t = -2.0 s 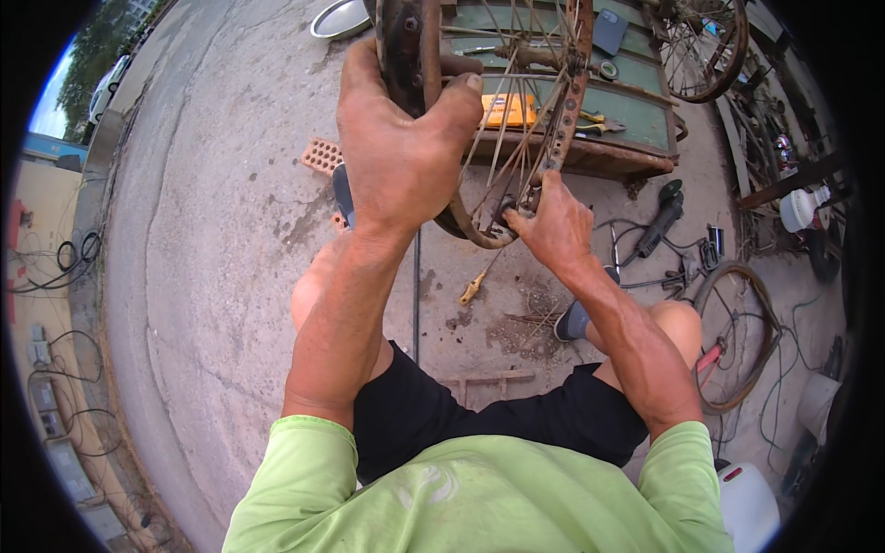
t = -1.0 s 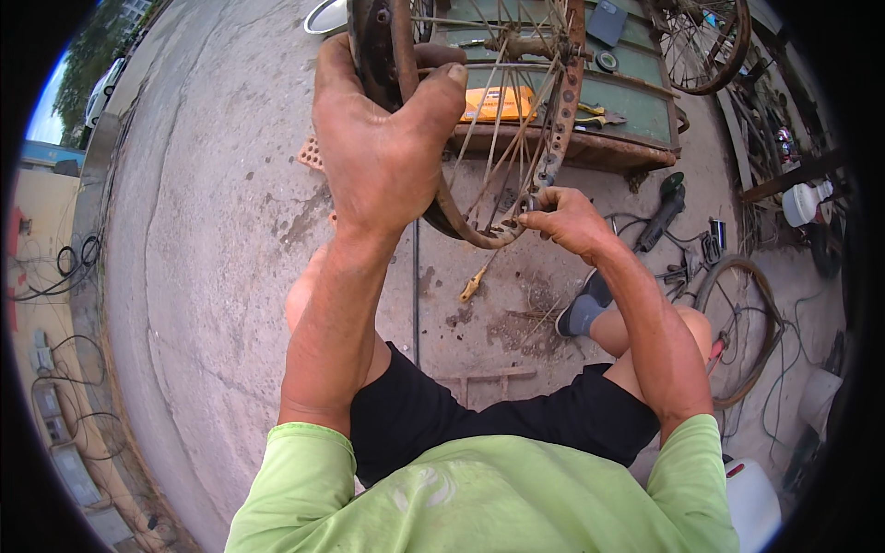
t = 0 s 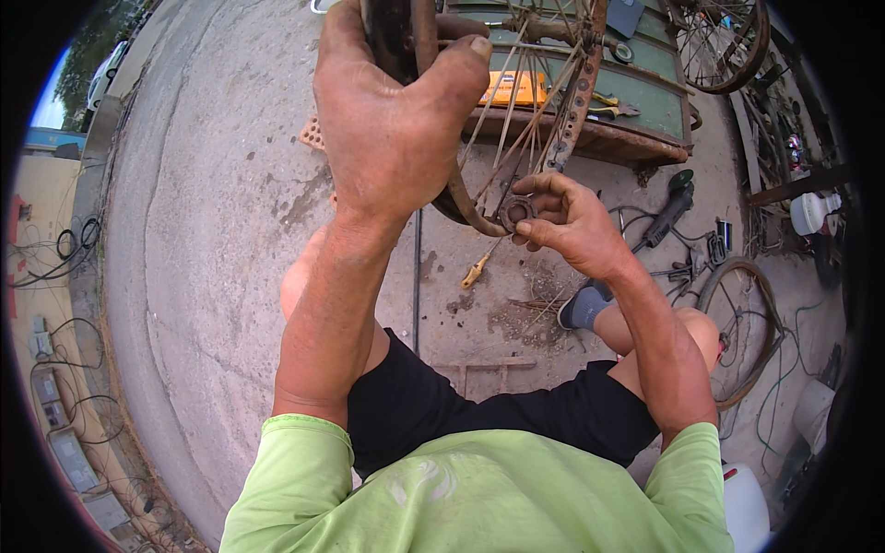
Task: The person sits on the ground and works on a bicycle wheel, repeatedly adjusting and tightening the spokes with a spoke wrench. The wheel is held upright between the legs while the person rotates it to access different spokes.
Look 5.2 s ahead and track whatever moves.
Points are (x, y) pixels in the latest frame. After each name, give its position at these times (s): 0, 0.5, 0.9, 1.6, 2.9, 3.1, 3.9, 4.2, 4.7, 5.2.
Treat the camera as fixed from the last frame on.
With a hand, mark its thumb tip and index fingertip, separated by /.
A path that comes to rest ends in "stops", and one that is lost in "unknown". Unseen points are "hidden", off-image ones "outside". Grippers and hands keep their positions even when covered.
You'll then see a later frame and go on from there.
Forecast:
round metal spoke wrench: (517, 213) (521, 205) (521, 209) (536, 200) (521, 197) (511, 201) (506, 199) (505, 198) (499, 197) (488, 193)
left hand: (477, 51)/(417, 14) (473, 61)/(413, 26) (481, 79)/(417, 48) (480, 50)/(416, 12) (479, 84)/(421, 48) (481, 87)/(425, 51) (492, 87)/(429, 49) (486, 85)/(426, 48) (469, 84)/(413, 49) (453, 71)/(404, 43)
right hand: (523, 225)/(513, 195) (533, 216)/(519, 185) (535, 197)/(522, 189) (540, 194)/(525, 177) (533, 183)/(526, 179) (515, 197)/(519, 183) (521, 199)/(512, 180) (519, 197)/(506, 177) (515, 199)/(486, 176) (497, 192)/(478, 180)

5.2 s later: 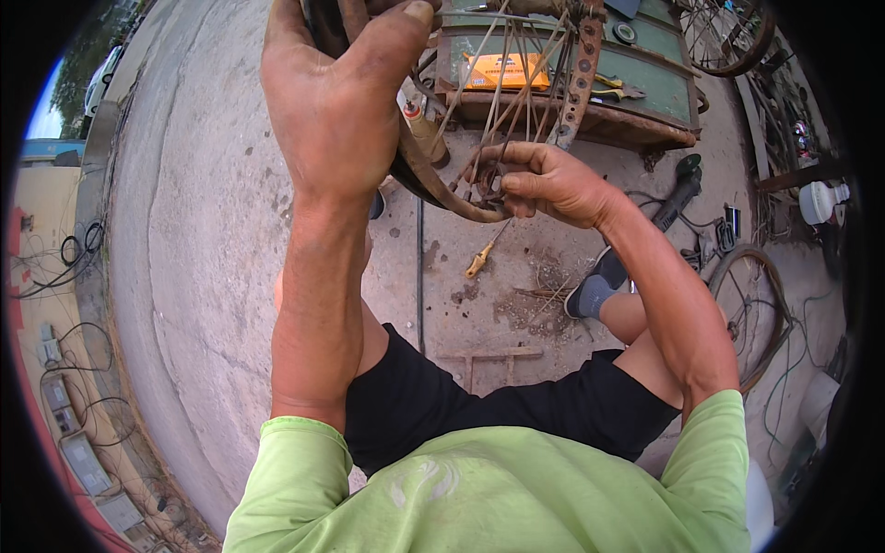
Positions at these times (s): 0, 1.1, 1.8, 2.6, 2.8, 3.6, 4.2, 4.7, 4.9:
rusty spoked wheel without tire: (495, 28) (514, 24) (528, 25) (522, 19) (523, 19) (530, 22) (537, 22) stops
round metal spoke wrench: (488, 182) (495, 192) (498, 193) (502, 191) (501, 189) (497, 194) (495, 191) (504, 191) (497, 195)
left hand: (437, 51)/(383, 24) (457, 27)/outside (458, 23)/outside (453, 19)/outside (446, 26)/outside (452, 26)/outside (447, 23)/outside (455, 25)/outside (454, 25)/outside
right hand: (497, 181)/(477, 168) (490, 183)/(493, 174) (502, 176)/(505, 168) (494, 170)/(499, 167) (494, 179)/(495, 179) (502, 184)/(512, 177) (493, 183)/(493, 174) (501, 181)/(500, 184) (503, 191)/(507, 176)

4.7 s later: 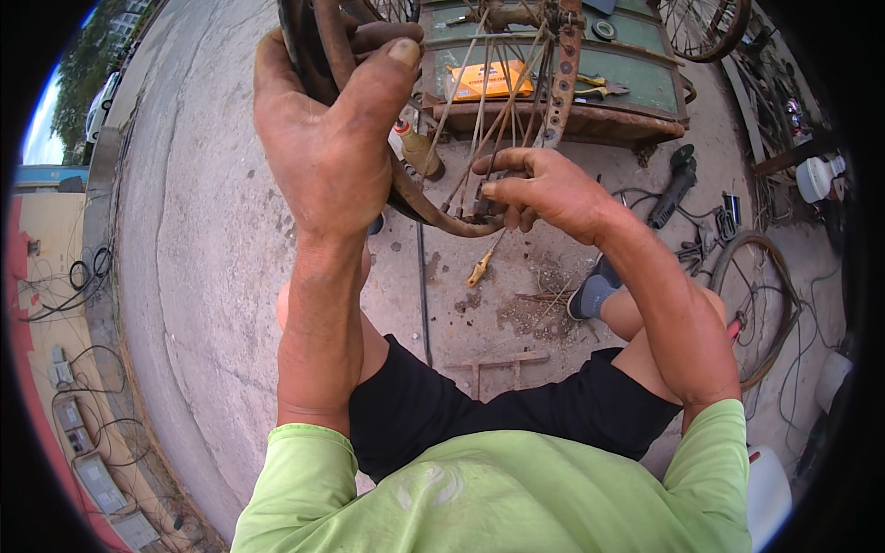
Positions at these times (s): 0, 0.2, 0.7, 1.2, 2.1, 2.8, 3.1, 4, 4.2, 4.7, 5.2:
rusty spoked wheel without tire: (483, 36) (485, 36) (486, 38) (484, 35) (482, 35) outside outside (470, 17) (481, 22) (480, 34) (514, 35)
left hand: (401, 52)/(345, 27) (400, 53)/(346, 28) (408, 55)/(350, 28) (395, 50)/(343, 26) (407, 56)/(348, 29) (416, 71)/(356, 43) (414, 75)/(361, 47) (420, 72)/(361, 45) (432, 74)/(366, 42) (444, 71)/(374, 37) (471, 89)/(394, 35)
right hand: (479, 190)/(483, 192) (485, 199)/(490, 184) (480, 199)/(490, 184) (486, 205)/(476, 184) (478, 201)/(484, 193) (475, 210)/(473, 197) (475, 203)/(494, 203) (489, 196)/(475, 192) (501, 184)/(492, 185) (491, 203)/(492, 188) (482, 198)/(489, 187)

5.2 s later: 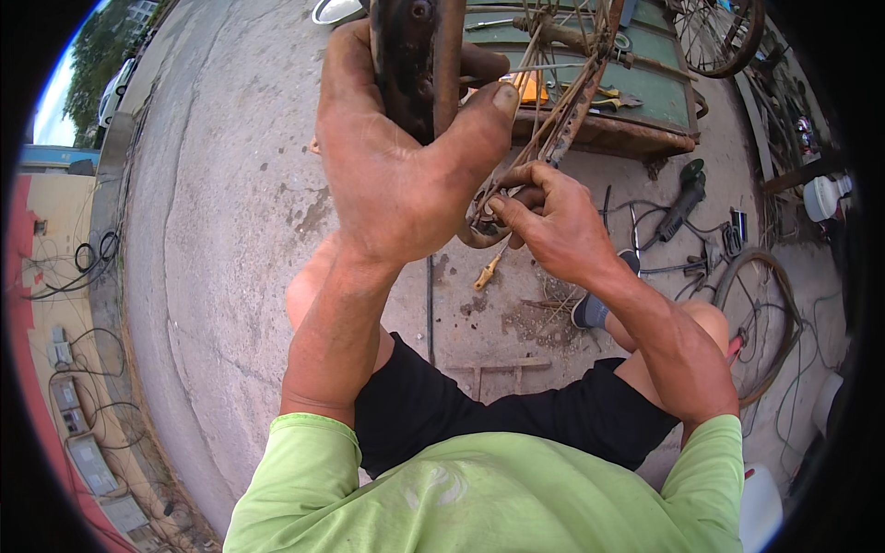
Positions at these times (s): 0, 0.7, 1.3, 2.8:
rusty spoked wheel without tire: (536, 47) (551, 50) (517, 49) (492, 46)
round metal spoke wrench: (495, 209) (486, 209) (486, 204) (469, 207)
left hand: (494, 96)/(422, 39) (497, 92)/(427, 31) (455, 79)/(393, 40) (435, 69)/(383, 39)
right hand: (496, 202)/(502, 192) (493, 199)/(495, 192) (486, 197)/(496, 184) (461, 193)/(458, 190)

